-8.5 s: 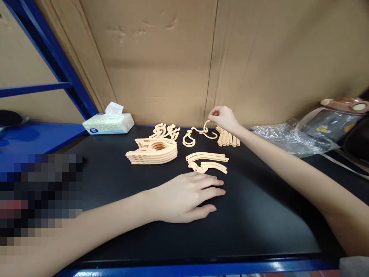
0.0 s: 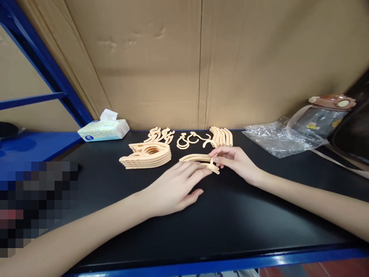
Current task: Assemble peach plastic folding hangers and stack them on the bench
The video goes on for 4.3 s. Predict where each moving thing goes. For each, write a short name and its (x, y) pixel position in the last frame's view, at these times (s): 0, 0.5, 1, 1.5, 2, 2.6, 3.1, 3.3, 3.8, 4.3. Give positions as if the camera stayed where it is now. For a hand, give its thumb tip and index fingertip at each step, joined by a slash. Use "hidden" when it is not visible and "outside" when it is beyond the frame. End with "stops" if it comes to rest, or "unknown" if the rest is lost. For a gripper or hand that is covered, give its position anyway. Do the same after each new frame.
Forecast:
peach plastic hanger hook: (214, 158) (213, 157) (214, 158) (218, 151) (219, 151) (216, 153) (217, 153) (218, 154) (218, 155) (217, 151)
left hand: (201, 190)/(212, 175) (201, 198)/(215, 180) (202, 198)/(214, 180) (193, 183)/(199, 172) (191, 180)/(199, 171) (193, 183)/(200, 170) (192, 182)/(199, 170) (191, 183)/(199, 170) (192, 183)/(200, 173) (190, 180)/(204, 171)
right hand: (213, 159)/(210, 158) (212, 165)/(208, 160) (210, 177)/(209, 168) (214, 158)/(214, 161) (214, 157)/(213, 157) (213, 159)/(210, 159) (213, 161)/(216, 162) (213, 161)/(219, 163) (214, 154)/(217, 159) (214, 155)/(214, 157)

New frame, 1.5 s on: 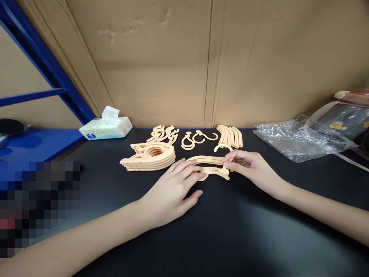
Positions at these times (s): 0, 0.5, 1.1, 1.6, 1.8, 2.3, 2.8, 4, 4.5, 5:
peach plastic hanger hook: (228, 155) (229, 155) (226, 157) (226, 157) (228, 158) (229, 160) (227, 155) (226, 150) (233, 146) (227, 148)
left hand: (200, 191)/(207, 178) (197, 187)/(206, 177) (199, 192)/(208, 176) (198, 191)/(206, 176) (197, 191)/(206, 176) (198, 191)/(207, 180) (197, 188)/(212, 178) (193, 179)/(202, 174) (197, 176)/(196, 167) (199, 179)/(197, 167)
right hand: (224, 164)/(224, 166) (224, 162)/(223, 162) (223, 164)/(218, 164) (222, 166)/(226, 168) (223, 166)/(229, 168) (225, 158)/(226, 164) (224, 160)/(223, 161) (226, 156)/(221, 158) (231, 150)/(227, 145) (226, 163)/(221, 143)

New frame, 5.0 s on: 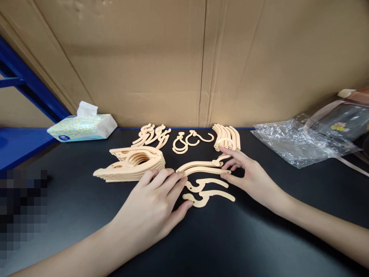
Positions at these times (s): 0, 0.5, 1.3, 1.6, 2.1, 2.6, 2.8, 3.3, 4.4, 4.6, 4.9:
peach plastic hanger hook: (225, 155) (234, 155) (230, 167) (227, 163) (224, 162) (224, 165) (224, 165) (224, 169) (223, 163) (223, 163) (222, 170)
curved peach plastic hanger arm: (204, 170) (205, 163) (173, 203) (191, 191) (177, 202) (194, 196) (196, 199) (199, 189) (201, 194) (201, 194) (203, 196)
left hand: (191, 197)/(190, 180) (191, 208)/(197, 184) (181, 210)/(183, 201) (184, 214)/(209, 207) (186, 223)/(208, 205) (192, 210)/(204, 173) (191, 207)/(202, 185) (187, 194)/(201, 184) (191, 194)/(199, 190) (191, 193)/(199, 189) (191, 197)/(202, 190)
right hand: (224, 172)/(218, 148) (230, 171)/(226, 147) (227, 190)/(216, 163) (225, 168)/(216, 166) (222, 167)/(220, 168) (219, 171)/(219, 168) (220, 170)/(217, 169) (225, 161)/(220, 165) (226, 162)/(224, 160) (225, 163)/(224, 162) (224, 168)/(218, 168)

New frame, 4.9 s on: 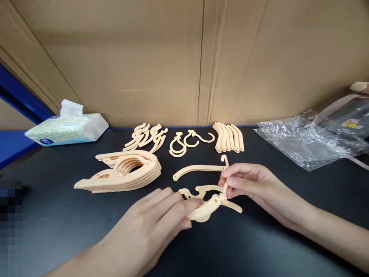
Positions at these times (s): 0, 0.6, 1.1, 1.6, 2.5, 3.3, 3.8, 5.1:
curved peach plastic hanger arm: (204, 210) (206, 217) (204, 215) (201, 209) (197, 205) (197, 206) (198, 207) (202, 212)
left hand: (189, 220)/(202, 208) (185, 217)/(204, 212) (179, 219)/(200, 213) (180, 216)/(198, 207) (181, 215)/(196, 206) (177, 215)/(196, 208) (185, 219)/(195, 214) (184, 223)/(205, 209)
right hand: (228, 180)/(221, 179) (223, 185)/(214, 184) (225, 184)/(215, 184) (223, 181)/(218, 189) (224, 182)/(216, 189) (225, 185)/(218, 193) (227, 186)/(218, 193) (228, 188)/(222, 197)

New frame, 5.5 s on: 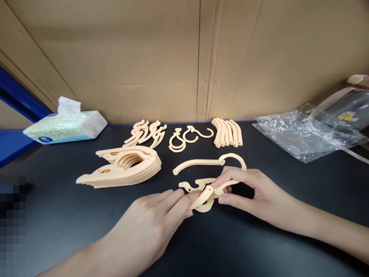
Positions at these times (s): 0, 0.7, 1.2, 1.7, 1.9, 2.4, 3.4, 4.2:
peach plastic hanger hook: (233, 177) (232, 173) (233, 178) (233, 181) (232, 177) (233, 178) (234, 186) (233, 180)
curved peach plastic hanger arm: (200, 200) (203, 205) (209, 214) (207, 209) (207, 207) (208, 209) (210, 214) (208, 207)
left hand: (188, 211)/(206, 196) (193, 215)/(207, 199) (186, 218)/(207, 210) (186, 213)/(208, 206) (182, 211)/(206, 206) (193, 214)/(209, 205) (185, 213)/(209, 206) (191, 214)/(209, 203)
right hand: (218, 199)/(213, 194) (226, 197)/(229, 194) (230, 206)/(227, 202) (228, 202)/(224, 198) (228, 199)/(224, 197) (231, 200)/(231, 197) (228, 209)/(225, 205) (224, 198)/(229, 209)

